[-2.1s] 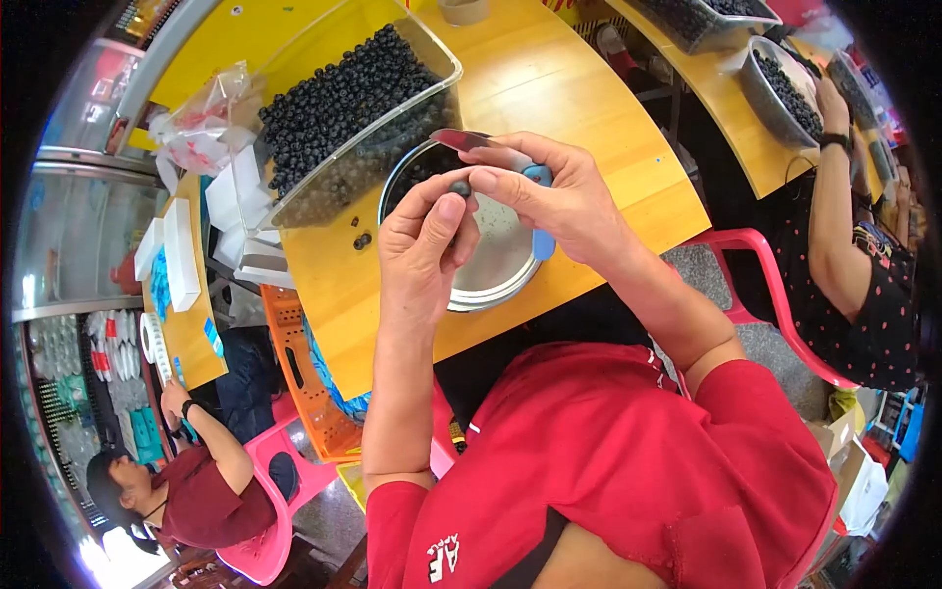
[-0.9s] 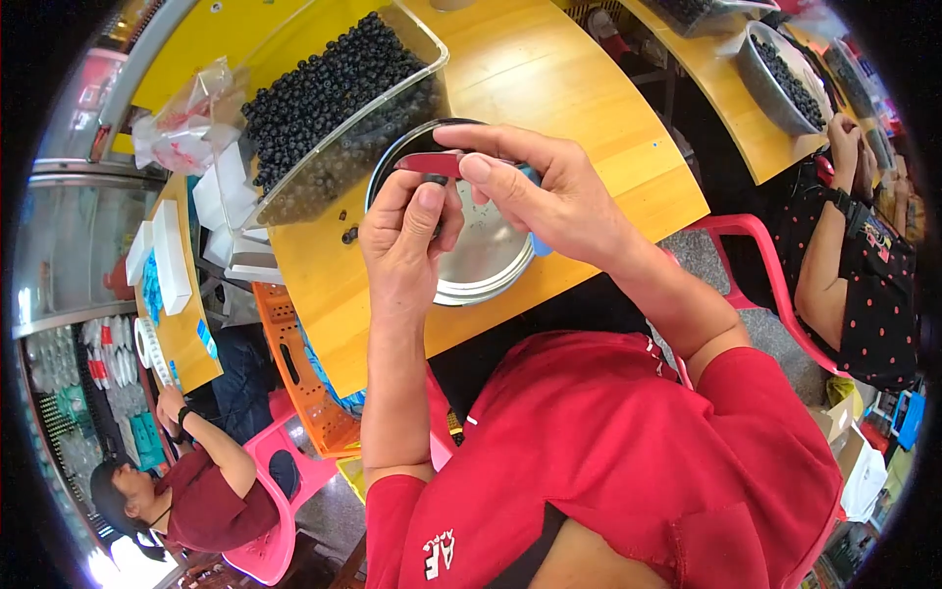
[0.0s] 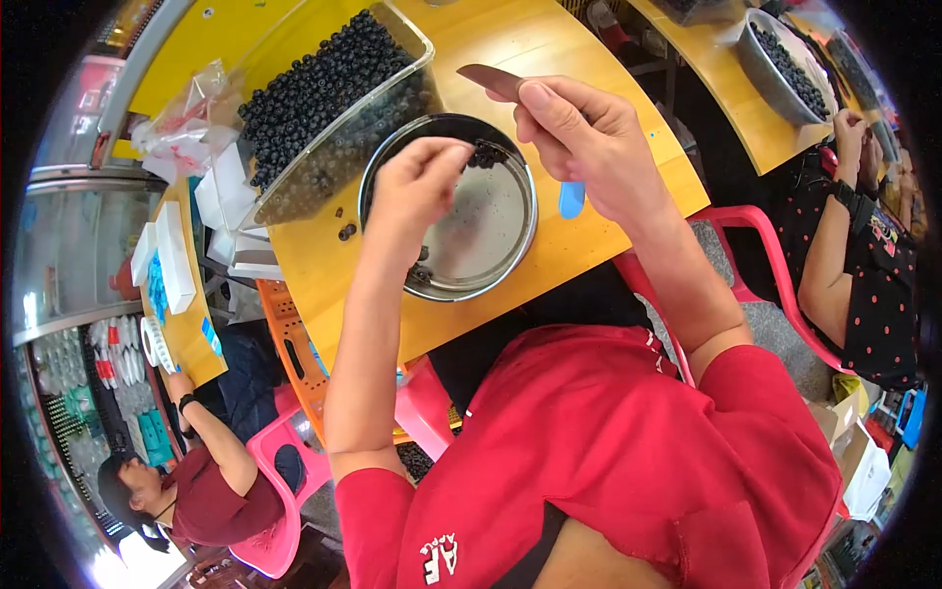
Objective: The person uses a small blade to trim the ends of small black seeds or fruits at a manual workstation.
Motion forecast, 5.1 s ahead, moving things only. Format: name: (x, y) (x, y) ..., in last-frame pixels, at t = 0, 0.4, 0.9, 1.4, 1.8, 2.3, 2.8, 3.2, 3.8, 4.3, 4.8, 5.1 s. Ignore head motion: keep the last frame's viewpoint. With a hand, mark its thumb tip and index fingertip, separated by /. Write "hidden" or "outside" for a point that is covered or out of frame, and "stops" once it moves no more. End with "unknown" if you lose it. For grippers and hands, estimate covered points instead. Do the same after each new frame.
small knife with blue handle: (542, 115) (548, 119) (542, 122) (531, 129) (498, 155) (496, 152) (497, 158) (486, 162) (525, 128) (531, 130) (502, 149) (496, 148)
handful of black seeds: hidden hidden (443, 182) (438, 190) (443, 179) (442, 174) (413, 200) (440, 180) (426, 190) (428, 202) (431, 217) (425, 182)
left hand: (463, 152)/(467, 154) (481, 177)/(475, 167) (454, 193)/(451, 181) (464, 196)/(451, 183) (448, 190)/(438, 160) (458, 186)/(449, 157) (462, 186)/(456, 170) (455, 192)/(444, 172) (462, 177)/(455, 180) (469, 170)/(471, 169) (427, 170)/(441, 161) (439, 177)/(438, 155)
right hand: (534, 91)/(509, 114) (539, 101)/(507, 113) (533, 100)/(519, 134) (515, 114)/(505, 146) (458, 163)/(445, 153) (469, 152)/(455, 142) (458, 160)/(458, 143) (460, 156)/(449, 157) (509, 113)/(483, 118) (504, 124)/(487, 126) (457, 164)/(454, 129) (459, 158)/(447, 144)

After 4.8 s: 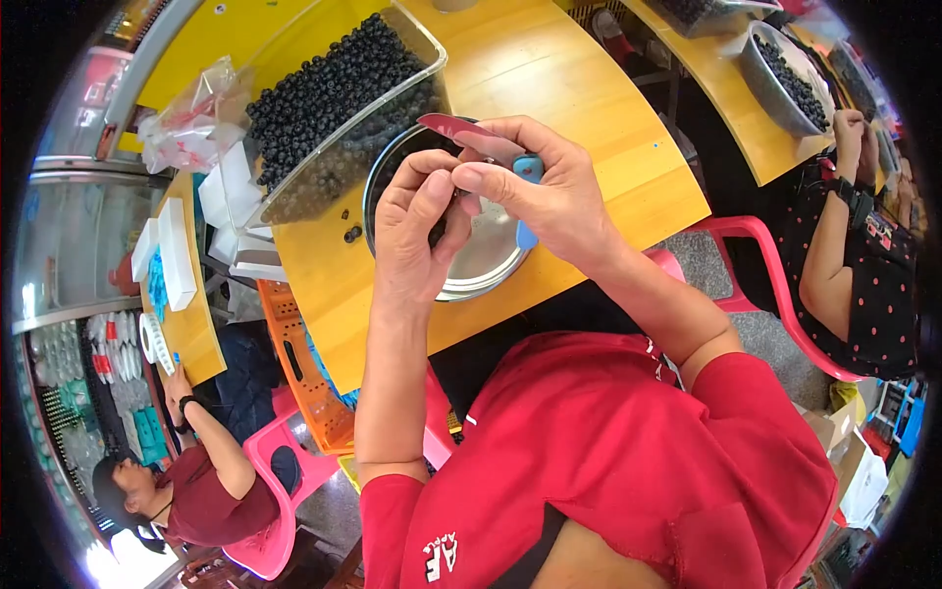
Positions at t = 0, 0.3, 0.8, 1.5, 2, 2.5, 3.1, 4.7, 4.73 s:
small knife with blue handle: (512, 156) (507, 155) (509, 152) (501, 155) (502, 162) (503, 162) (553, 124) (513, 153) (513, 153)
handful of black seeds: (440, 221) (435, 186) (435, 197) (449, 181) (453, 170) (454, 172) (414, 194) (444, 213) (444, 213)
left hand: (438, 175)/(452, 165) (450, 181)/(448, 160) (462, 187)/(462, 168) (448, 190)/(460, 169) (442, 177)/(450, 160) (447, 179)/(451, 166) (395, 147)/(425, 157) (484, 184)/(468, 156) (485, 185)/(469, 158)
right hand: (469, 169)/(465, 135) (471, 163)/(458, 149) (471, 154)/(460, 143) (475, 161)/(452, 142) (488, 144)/(462, 162) (489, 148)/(454, 147) (540, 103)/(510, 124) (472, 161)/(467, 134) (471, 162)/(465, 135)

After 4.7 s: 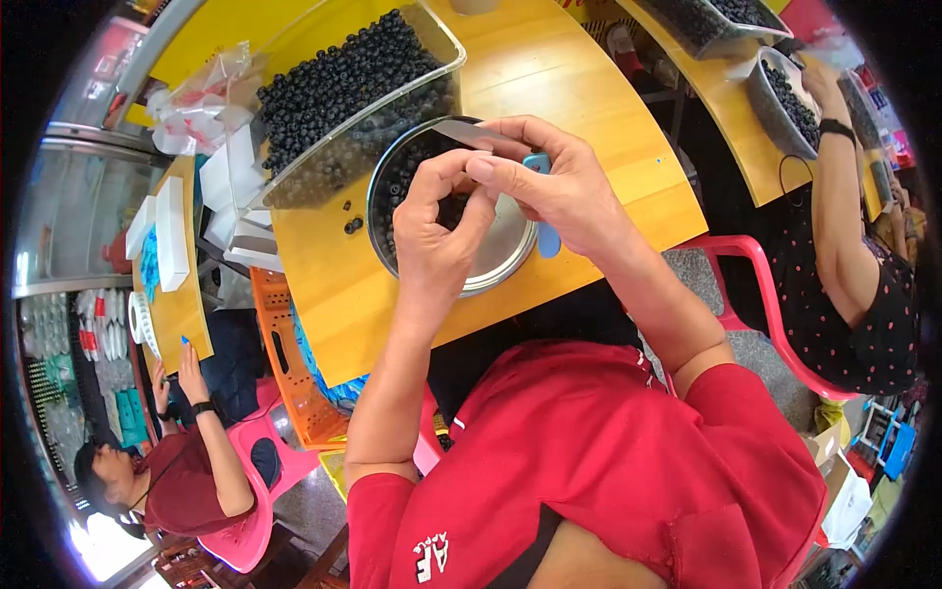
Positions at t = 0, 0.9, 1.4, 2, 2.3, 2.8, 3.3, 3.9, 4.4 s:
small knife with blue handle: (524, 155) (501, 163) (494, 159) (552, 137) (556, 141) (552, 147) (535, 149) (543, 188) (570, 188)
handful of black seeds: (450, 209) (447, 222) (443, 222) (357, 346) (335, 382) (313, 420) hidden hidden hidden
left hand: (493, 184)/(480, 157) (446, 180)/(450, 155) (438, 180)/(449, 155) (480, 186)/(469, 189) (488, 216)/(477, 204) (308, 399)/(317, 406) (385, 467)/(383, 467) (440, 315)/(441, 280) (450, 303)/(451, 277)
right hand: (483, 160)/(478, 134) (489, 158)/(459, 135) (481, 154)/(453, 137) (544, 125)/(514, 122) (547, 131)/(515, 127) (547, 118)/(511, 103) (534, 130)/(501, 118) (538, 173)/(506, 164) (560, 175)/(532, 174)

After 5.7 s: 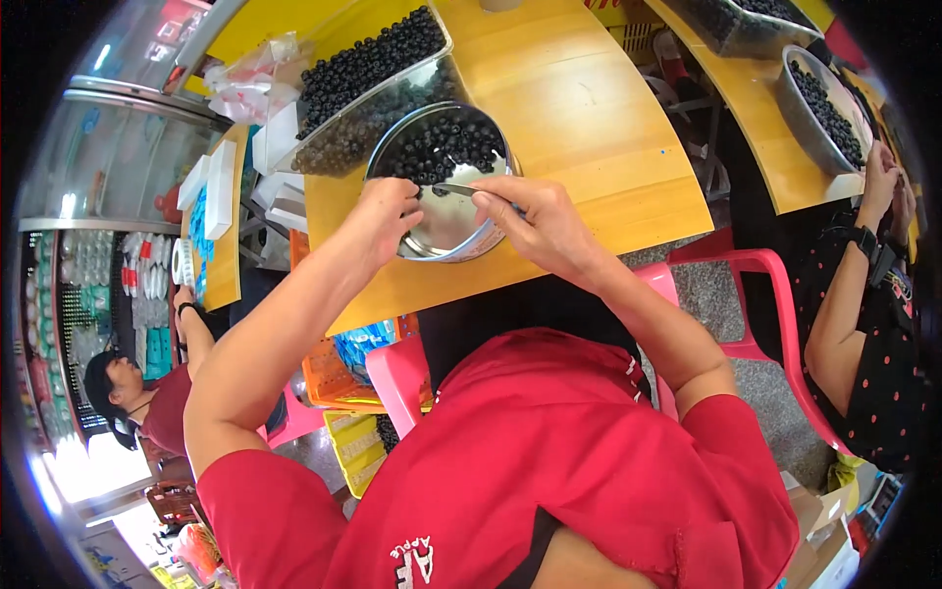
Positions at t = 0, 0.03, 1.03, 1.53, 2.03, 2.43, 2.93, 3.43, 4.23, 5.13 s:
small knife with blue handle: (493, 199) (494, 198) (514, 170) (492, 175) (472, 187) (474, 166) (466, 184) (466, 190) (494, 163) (496, 171)
small black seed: hidden hidden (439, 168) (451, 172) (438, 184) (432, 176) (431, 187) (433, 196) (407, 174) hidden
left hand: (411, 184)/(412, 180) (413, 181)/(413, 175) (447, 178)/(438, 159) (461, 184)/(451, 164) (448, 196)/(442, 174) (438, 186)/(440, 169) (430, 196)/(435, 176) (431, 206)/(432, 186) (395, 174)/(414, 162) (437, 230)/(425, 216)
right hand: (484, 198)/(474, 185) (484, 197)/(475, 184) (499, 156)/(478, 152) (468, 167)/(459, 162) (451, 179)/(443, 176) (464, 155)/(448, 157) (452, 176)/(436, 166) (448, 183)/(432, 184) (479, 153)/(459, 158) (477, 160)/(480, 189)

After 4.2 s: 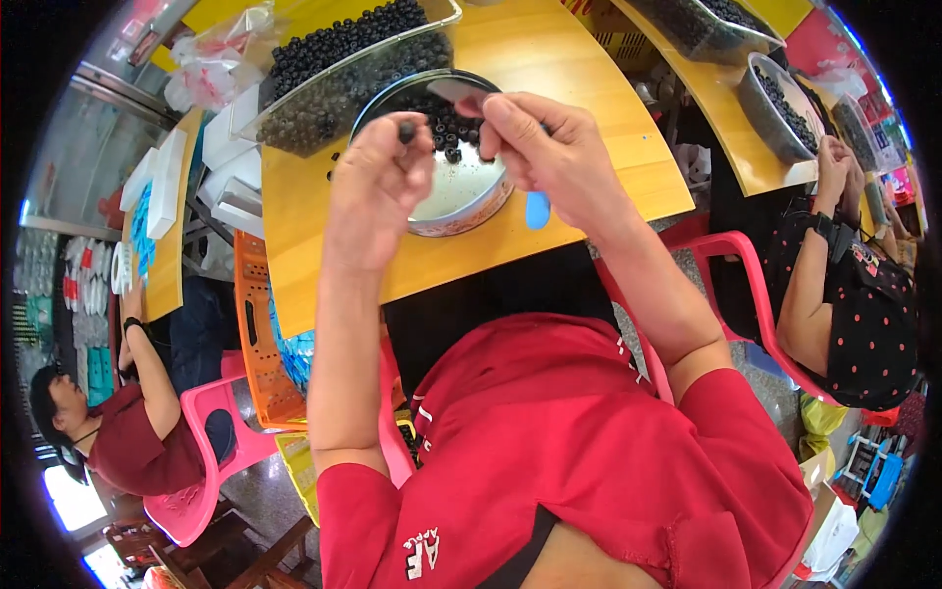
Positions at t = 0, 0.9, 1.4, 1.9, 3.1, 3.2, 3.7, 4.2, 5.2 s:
small knife with blue handle: (509, 121) (499, 137) (495, 144) (495, 147) (487, 125) (484, 126) (486, 117) (493, 122) (492, 126)
left hand: (394, 128)/(414, 118) (414, 212)/(399, 198) (381, 188)/(377, 187) (359, 205)/(361, 183) (413, 125)/(441, 126) (414, 129)/(441, 126) (440, 143)/(445, 124) (442, 148)/(441, 128) (419, 138)/(431, 119)
right hand: (498, 107)/(469, 115) (482, 123)/(479, 156) (475, 128)/(465, 155) (473, 133)/(464, 154) (445, 128)/(444, 112) (448, 129)/(447, 115) (451, 114)/(449, 116) (457, 114)/(447, 117) (472, 120)/(446, 110)

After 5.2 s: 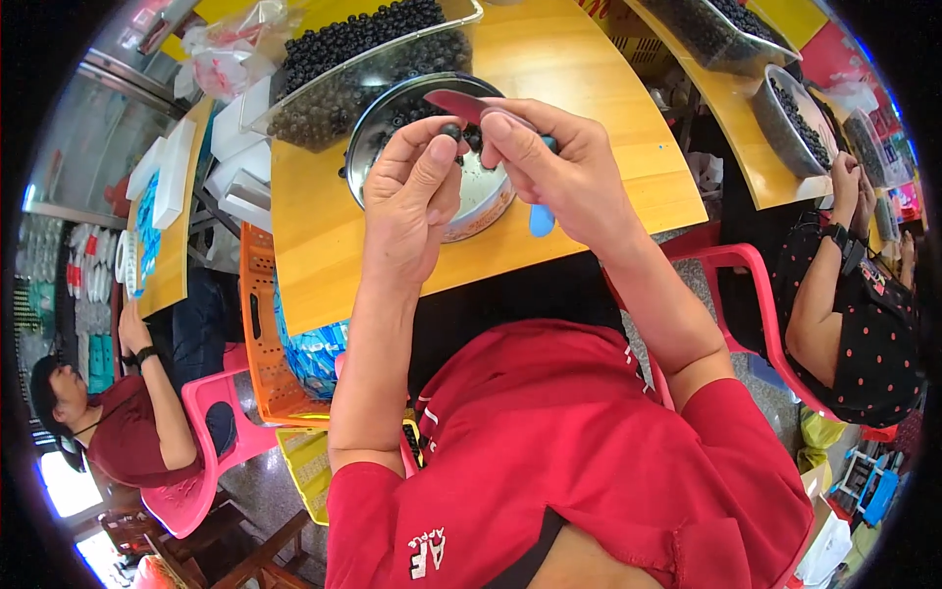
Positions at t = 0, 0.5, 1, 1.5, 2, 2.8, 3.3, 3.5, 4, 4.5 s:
small knife with blue handle: (515, 131) (504, 140) (493, 140) (507, 131) (517, 129) (507, 147) (517, 132) (513, 132) (500, 131) (493, 138)
small black seed: hidden hidden hidden hidden hidden hidden (461, 139) (455, 143) (445, 151) (437, 138)
left hand: (439, 139)/(452, 120) (439, 143)/(451, 121) (429, 151)/(437, 126) (415, 134)/(445, 123) (449, 140)/(465, 141) (380, 174)/(376, 168) (475, 155)/(462, 133) (466, 159)/(462, 136) (457, 166)/(451, 140) (430, 149)/(439, 128)
right hand: (496, 124)/(468, 112) (486, 134)/(461, 108) (476, 140)/(451, 122) (482, 123)/(458, 108) (484, 126)/(469, 125) (478, 144)/(472, 147) (479, 124)/(479, 126) (480, 124)/(479, 128) (464, 133)/(463, 125) (482, 131)/(454, 115)

